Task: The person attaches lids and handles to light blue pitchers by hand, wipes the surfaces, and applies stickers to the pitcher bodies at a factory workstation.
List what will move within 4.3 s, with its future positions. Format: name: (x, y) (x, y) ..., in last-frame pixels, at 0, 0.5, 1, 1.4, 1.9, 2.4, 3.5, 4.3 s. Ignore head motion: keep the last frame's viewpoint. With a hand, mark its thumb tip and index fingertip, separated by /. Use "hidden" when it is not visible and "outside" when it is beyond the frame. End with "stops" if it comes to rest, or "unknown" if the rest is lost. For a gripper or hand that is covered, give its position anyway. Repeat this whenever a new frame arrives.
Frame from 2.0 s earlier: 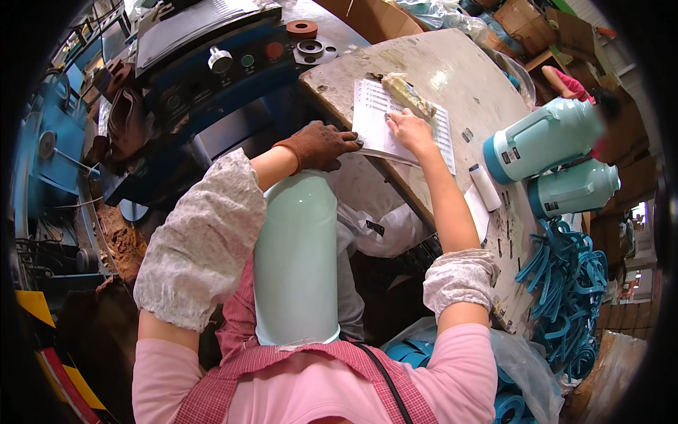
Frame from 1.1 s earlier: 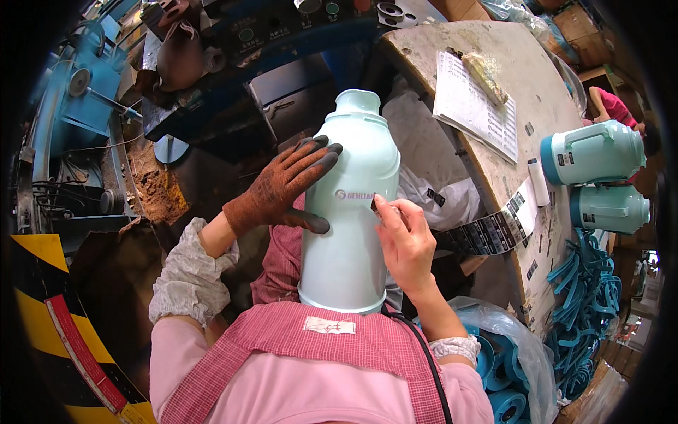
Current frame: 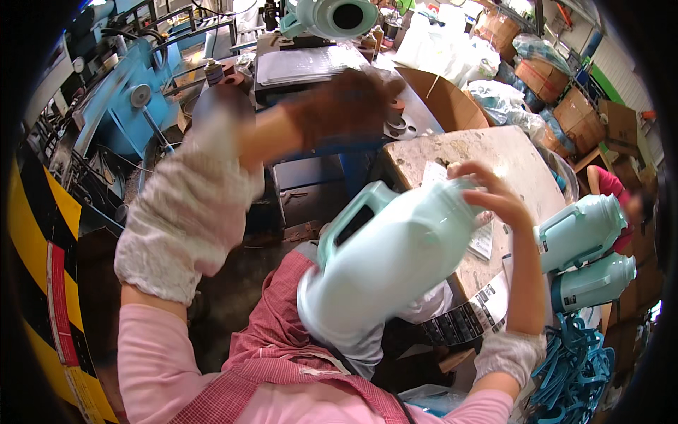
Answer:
mint pitcher with yellow print: (387, 260) (449, 73) (337, 11) (326, 3) (317, 2) (310, 2) stops
mint pitcher with pink print: (331, 17) (352, 209) (343, 293) (324, 276) (324, 276) (329, 284) (346, 306) (338, 311)
teal round screw-on cap: hidden hidden hidden hidden outside (474, 350) (370, 217) (359, 222)
left hand: (390, 138)/(396, 104) (329, 309)/(337, 298) (364, 250)/(373, 237) (336, 143)/(344, 132) (314, 164)/(324, 163) (324, 193)/(332, 180) (320, 268)/(347, 170) (329, 268)/(354, 206)
right hand: (464, 197)/(458, 175) (500, 124)/(522, 115) (343, 44)/(343, 22) (310, 40)/(314, 22) outside (500, 372)/(505, 348) (431, 258)/(426, 218) (363, 286)/(403, 221)

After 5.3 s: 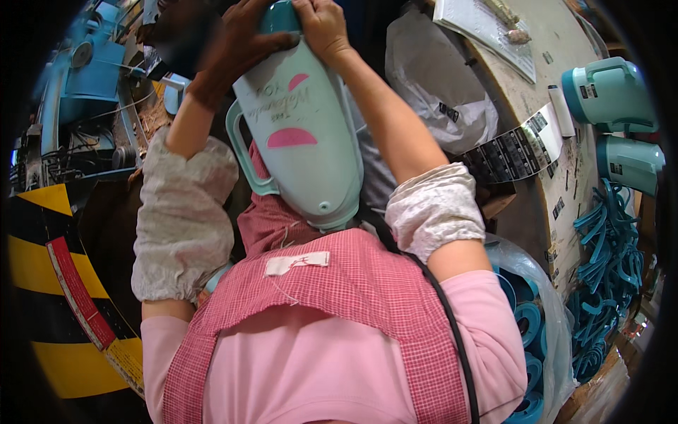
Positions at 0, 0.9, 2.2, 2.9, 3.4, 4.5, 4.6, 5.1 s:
mint pitcher with pink print: (302, 132) (345, 130) (404, 161) (405, 161) (361, 157) (354, 164) (360, 164) (380, 168)
teal round screw-on cap: (282, 19) (284, 21) (449, 84) hidden hidden hidden hidden hidden
teal U-shaped carry handle: hidden hidden hidden (542, 56) (435, 1) (335, 18) (366, 11) (507, 63)
left hand: (289, 39)/outside (237, 70)/(210, 9) (367, 92)/(391, 80) (365, 81)/(388, 56) (260, 93)/(305, 77) (303, 143)/(307, 130) (301, 140)/(307, 129) (286, 118)/(300, 121)
right hand: outside/(299, 2) outside/(290, 1) (617, 229)/(610, 243) (534, 149)/(507, 137) (453, 106)/(422, 111) (433, 125)/(418, 105) (432, 124)/(418, 105) (410, 114)/(402, 106)

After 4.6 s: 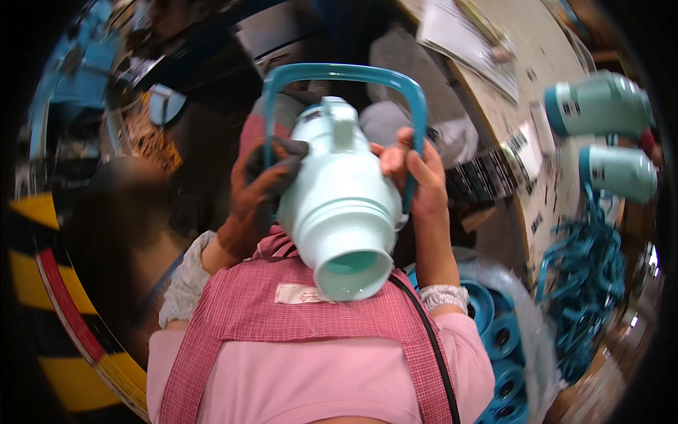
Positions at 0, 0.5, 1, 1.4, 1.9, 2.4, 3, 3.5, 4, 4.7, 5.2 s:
mint pitcher with pink print: (339, 199) (374, 200) (354, 185) (320, 41) (613, 178) (605, 99) (596, 64) stops
plain mint pitcher: hidden hidden hidden hidden hidden (196, 273) (151, 202) (329, 43) (217, 80) hidden (385, 145)
teal round screw-on cap: hidden hidden hidden (403, 177) (556, 179) (568, 99) (558, 71) stops
teal U-shaped carry handle: (347, 72) (382, 79) outside hidden (619, 150) (612, 104) (592, 44) stops
translucent sealing ring: hidden hidden hidden hidden hidden hidden hidden hidden hidden (425, 114) (518, 129)
left hand: (284, 168)/(289, 155) (269, 145)/(283, 147) (226, 123)/(233, 113) outside (200, 157)/(202, 145) (201, 287)/(184, 290) (162, 240)/(155, 233) (131, 34)/outside (156, 51)/(150, 25) unknown
right hand: (411, 152)/(398, 132) (390, 144)/(382, 135) (386, 164)/(380, 121) (464, 22)/(438, 15) (626, 214)/(620, 220) (558, 76)/(558, 73) (221, 172)/(227, 161) (383, 130)/(374, 112) (389, 101)/(388, 92) (434, 112)/(436, 112) (524, 149)/(509, 96)

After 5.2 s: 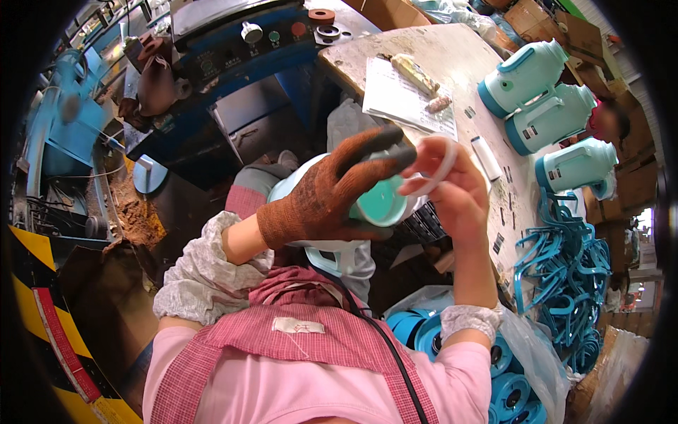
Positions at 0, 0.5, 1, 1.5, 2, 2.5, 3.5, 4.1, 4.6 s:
plain mint pitcher: (334, 201) (323, 212) (337, 182) (299, 207) (288, 213) (285, 215) (294, 202) (301, 192) (292, 191)
translucent sealing ring: (432, 167) (379, 217) hidden hidden hidden hidden hidden hidden hidden
black product label: hidden hidden hidden (474, 185) (324, 256) (308, 259) hidden hidden hidden
left hand: (384, 222)/(404, 148) (372, 257)/(384, 172) (340, 200)/(334, 102) (279, 118)/(288, 110) (270, 124)/(278, 126) (260, 120)/(274, 129) (316, 100)/(309, 100) (295, 154)/(302, 120) (275, 215)/(273, 157)
right hand: (440, 181)/(422, 145) (380, 229)/(364, 215) (460, 172)/(463, 160) (469, 179)/(473, 175) (329, 250)/(324, 230) (311, 255)/(312, 235) (423, 105)/(422, 99) (415, 105)/(411, 91) (360, 155)/(357, 134)

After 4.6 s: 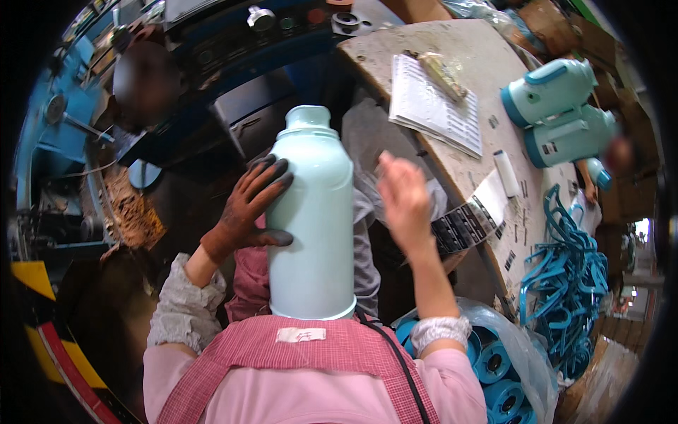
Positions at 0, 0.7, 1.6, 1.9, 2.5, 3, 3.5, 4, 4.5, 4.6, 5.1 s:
mint pitcher with yellow print: hidden hidden hidden hidden hidden (326, 229) (318, 217) (318, 217) (322, 192) (328, 211) (341, 215)
plain mint pitcher: (311, 217) (316, 213) (312, 216) (325, 222) (391, 93) outside hidden outside stops
teal round screw-on cap: (450, 349) (450, 349) (450, 349) (450, 349) (450, 349) (450, 349) (450, 349) (450, 349) (448, 346) (450, 345) (447, 177)
brand logo sticker: hidden (445, 100) (323, 202) hidden hidden hidden hidden hidden hidden hidden hidden
left hand: (291, 242)/(290, 179) (297, 243)/(298, 180) (292, 242)/(319, 203) (310, 242)/(352, 215) outside (352, 302)/(362, 291) (303, 79)/(309, 51) (276, 57)/(279, 43) (232, 73)/(254, 74) (255, 89)/(264, 88) (324, 109)/(323, 79)
right hand: (388, 177)/(388, 154) (448, 117)/(444, 99) (354, 224)/(346, 200) (444, 116)/(445, 102) (517, 109)/(512, 61) (455, 2)/outside unknown

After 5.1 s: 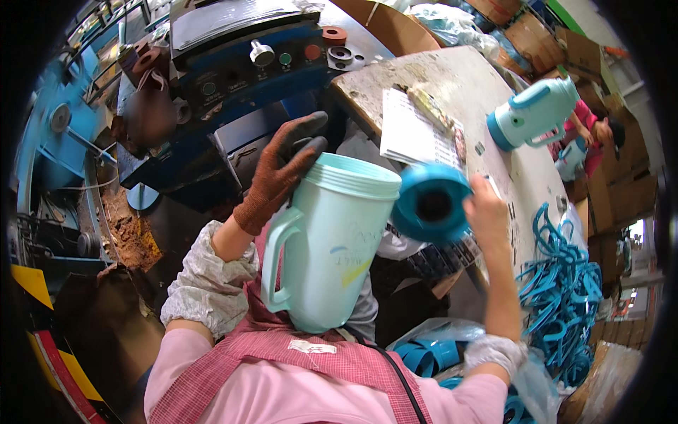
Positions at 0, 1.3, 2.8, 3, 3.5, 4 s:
mint pitcher with yellow print: (334, 242) (324, 263) (280, 286) (276, 282) (298, 286) (313, 302)
teal round screw-on cap: (431, 204) (332, 137) (248, 209) (246, 203) (273, 194) (259, 190)
left hand: (317, 147)/(317, 119) (301, 220)/(331, 138) (238, 244)/(212, 174) (233, 246)/(207, 171) (267, 220)/(247, 158) (260, 199)/(243, 149)
right hand: (473, 203)/(473, 193) (425, 196)/(435, 164) (283, 157)/(266, 151) (285, 147)/(265, 150) (275, 155)/(275, 148) (261, 154)/(263, 152)

